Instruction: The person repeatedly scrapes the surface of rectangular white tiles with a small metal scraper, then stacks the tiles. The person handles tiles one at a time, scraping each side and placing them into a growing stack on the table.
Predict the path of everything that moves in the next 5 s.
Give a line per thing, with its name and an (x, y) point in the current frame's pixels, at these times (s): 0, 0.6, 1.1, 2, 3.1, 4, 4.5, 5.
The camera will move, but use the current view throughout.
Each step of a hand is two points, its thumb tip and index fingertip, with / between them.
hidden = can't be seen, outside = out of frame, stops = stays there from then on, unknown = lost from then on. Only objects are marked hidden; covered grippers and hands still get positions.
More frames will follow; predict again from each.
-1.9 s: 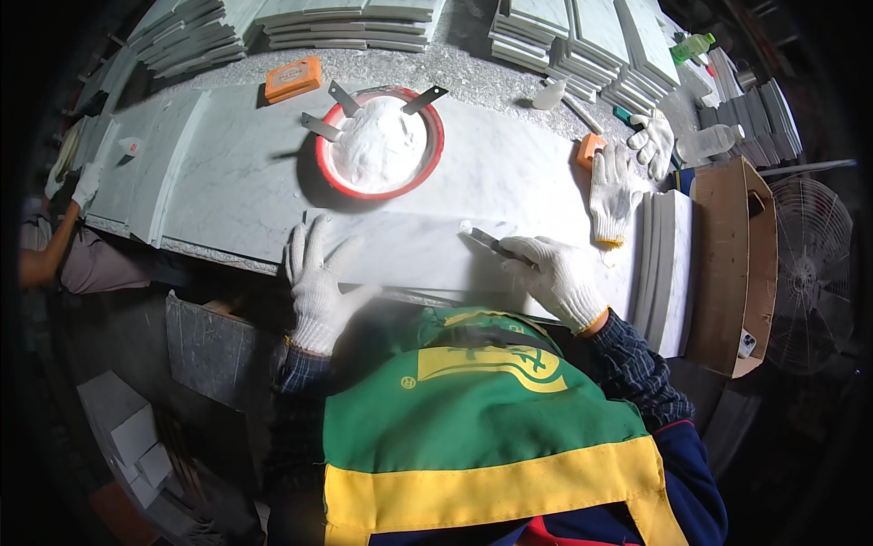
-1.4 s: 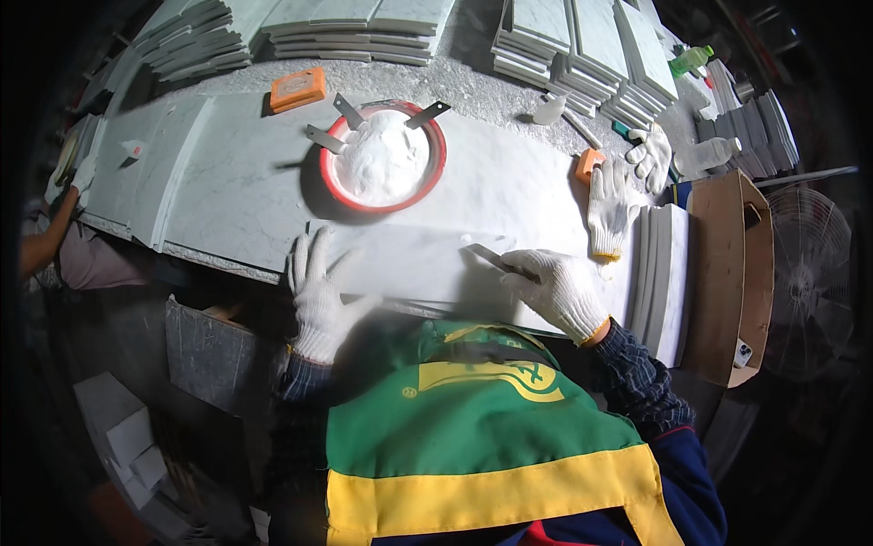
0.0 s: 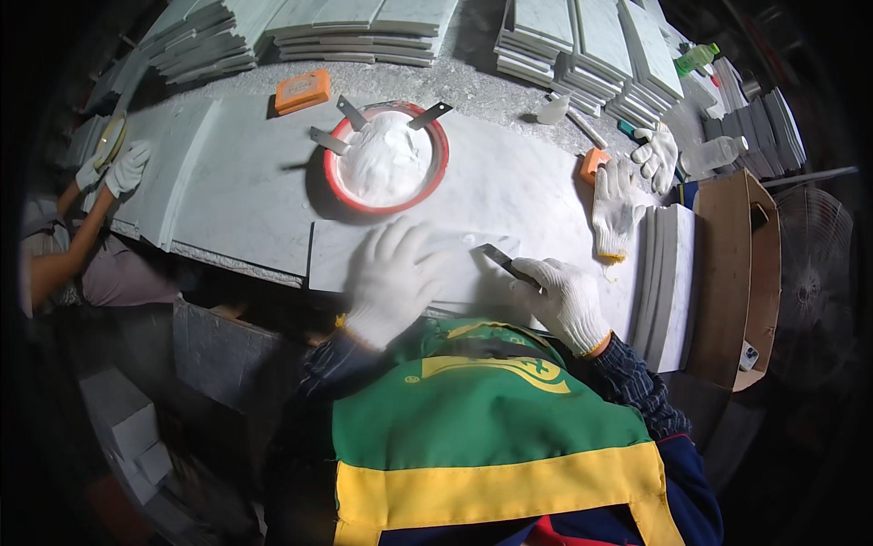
small metal scraper: (507, 263) (500, 259) (501, 265) (499, 258) (498, 252) (462, 209) (440, 184) (440, 184)
small translucent glue bottle: (552, 111) (552, 111) (552, 111) (552, 111) (552, 111) (552, 111) (554, 111) (549, 174)
left hand: (436, 285)/(445, 252) (432, 264)/(428, 219) (432, 263)/(428, 221) stops
right hand: (523, 284)/(520, 265) (507, 283)/(505, 263) (513, 286)/(510, 267) (519, 280)/(513, 261) (518, 276)/(512, 256) (521, 155)/(528, 137) (530, 109)/(559, 115) (548, 165)/(547, 149)

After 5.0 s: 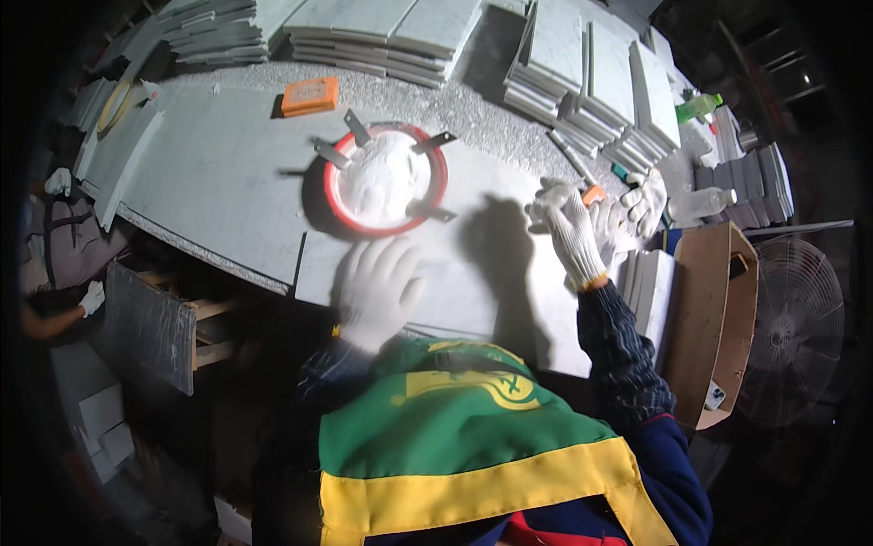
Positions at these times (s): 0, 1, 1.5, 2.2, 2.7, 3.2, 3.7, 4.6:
small translucent glue bottle: (540, 212) (473, 279) stops
right hand: (540, 202)/(541, 186) (485, 309)/(485, 292) stops

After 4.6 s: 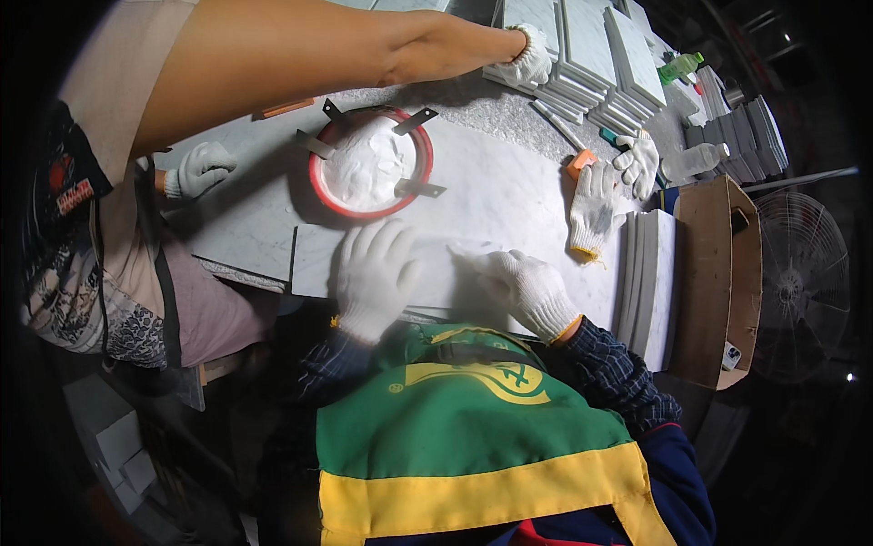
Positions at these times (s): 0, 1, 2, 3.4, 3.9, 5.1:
white marble tile: (413, 272) (413, 272) (413, 272) (383, 286) (381, 282) (355, 250)
small translucent glue bottle: (472, 257) (562, 152) (575, 151) stops
left hand: (416, 262)/(410, 229) (407, 265)/(402, 232) (404, 266)/(399, 233) (379, 310)/(386, 300) (381, 305)/(394, 291) (366, 277)/(373, 255)
right hand: (481, 283)/(480, 267) (548, 148)/(555, 155) (566, 180)/(578, 165) (479, 306)/(471, 280) (494, 295)/(476, 277) (506, 234)/(487, 224)

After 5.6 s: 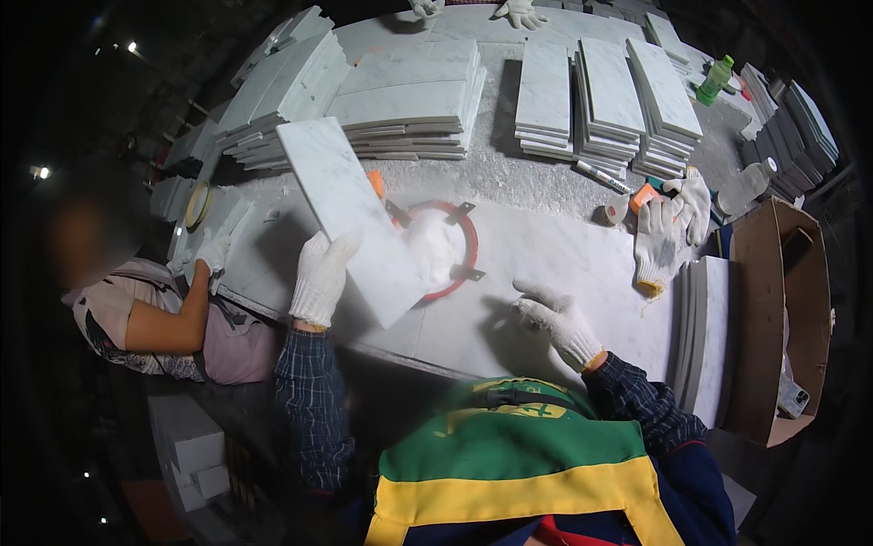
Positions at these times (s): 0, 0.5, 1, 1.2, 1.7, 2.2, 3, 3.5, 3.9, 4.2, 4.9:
white marble tile: (352, 218) (354, 219) (367, 249) (462, 258) (533, 310) (537, 318) (534, 297) (537, 297) (528, 305) (521, 310) (534, 312)
small metal scraper: (471, 273) (475, 258) (500, 236) (618, 255) (613, 344) (642, 286) (595, 264) (585, 225) (601, 232) (619, 214) (592, 279)
left hand: (350, 237)/(359, 231) (356, 241)/(360, 235) (367, 291)/(372, 277) (431, 295)/(431, 271) (520, 306)/(528, 288) (517, 286)/(519, 265) (525, 277)/(522, 262) (523, 278)/(523, 265) (494, 354)/(492, 308) (483, 352)/(472, 298) (522, 334)/(515, 290)
right hand: (523, 302)/(515, 286) (472, 268)/(467, 257) (537, 243)/(525, 221) (620, 281)/(621, 254) (603, 370)/(603, 339) (622, 311)/(630, 284) (590, 291)/(597, 269) (601, 243)/(598, 224) (610, 246)/(607, 231) (622, 234)/(628, 216) (586, 306)/(581, 283)

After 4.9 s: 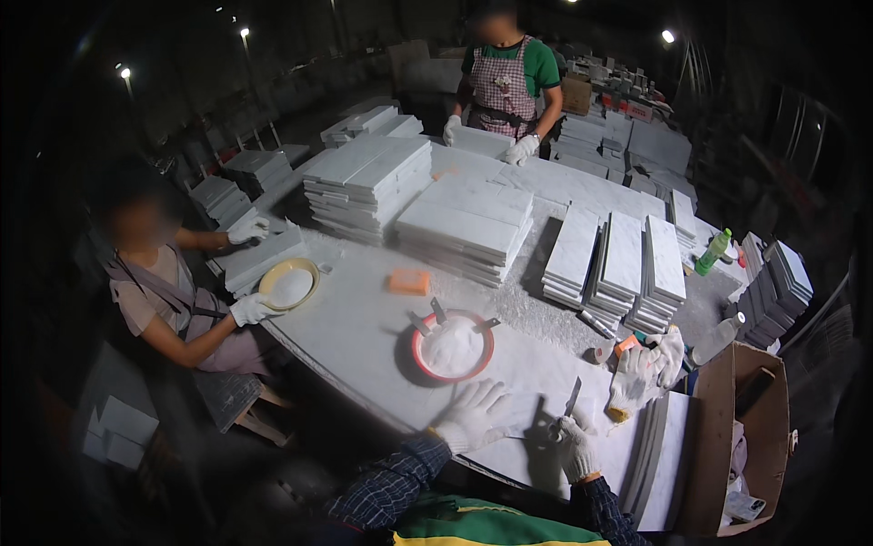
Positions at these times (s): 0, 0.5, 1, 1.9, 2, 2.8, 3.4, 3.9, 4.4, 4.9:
small metal scraper: (573, 399) (509, 442) (482, 454) (526, 424) (531, 423) (552, 420) (522, 433) (523, 435) (515, 434) (504, 433)
left hand: (504, 433)/(508, 397) (467, 449)/(468, 432) (457, 429)/(462, 430) (465, 398)/(466, 387) (475, 411)/(475, 394) (501, 444)/(508, 426) (472, 431)/(474, 401) stops
right hand: (563, 420)/(562, 404) (505, 464)/(501, 457) (483, 468)/(484, 470) (528, 440)/(523, 445) (534, 440)/(527, 444) (545, 440)/(541, 430) (523, 452)/(531, 426) (522, 454)/(528, 422) (517, 453)/(518, 422) (507, 451)/(508, 427)

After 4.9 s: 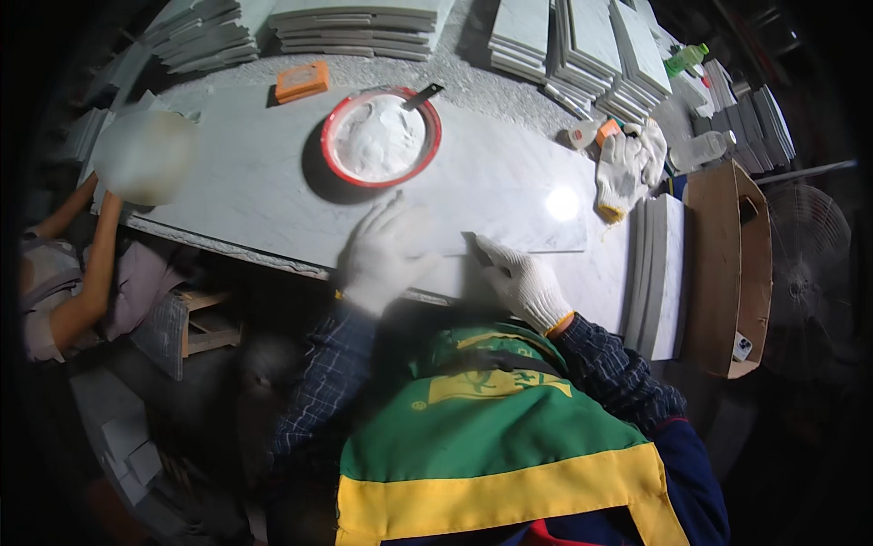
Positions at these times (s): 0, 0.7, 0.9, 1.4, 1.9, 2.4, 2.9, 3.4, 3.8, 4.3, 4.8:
small metal scraper: (477, 250) (467, 247) (469, 251) (461, 247) (499, 237) (451, 285) (395, 275) (394, 268) (390, 263) (394, 266) (398, 264)
left hand: (429, 252)/(426, 215) (431, 253)/(428, 218) (432, 253)/(428, 218) (431, 255)/(428, 219) (437, 256)/(428, 210) (436, 302)/(435, 296) (387, 253)/(385, 268) (390, 244)/(383, 261) (387, 239)/(384, 258) (388, 242)/(391, 251) (393, 239)/(391, 244)
right hand: (488, 274)/(480, 240) (475, 269)/(471, 235) (468, 275)/(472, 243) (464, 266)/(466, 245) (502, 262)/(502, 225) (478, 314)/(472, 277) (465, 273)/(464, 240) (475, 271)/(463, 234) (623, 208)/(635, 203) (560, 229)/(559, 214) (477, 231)/(473, 230)

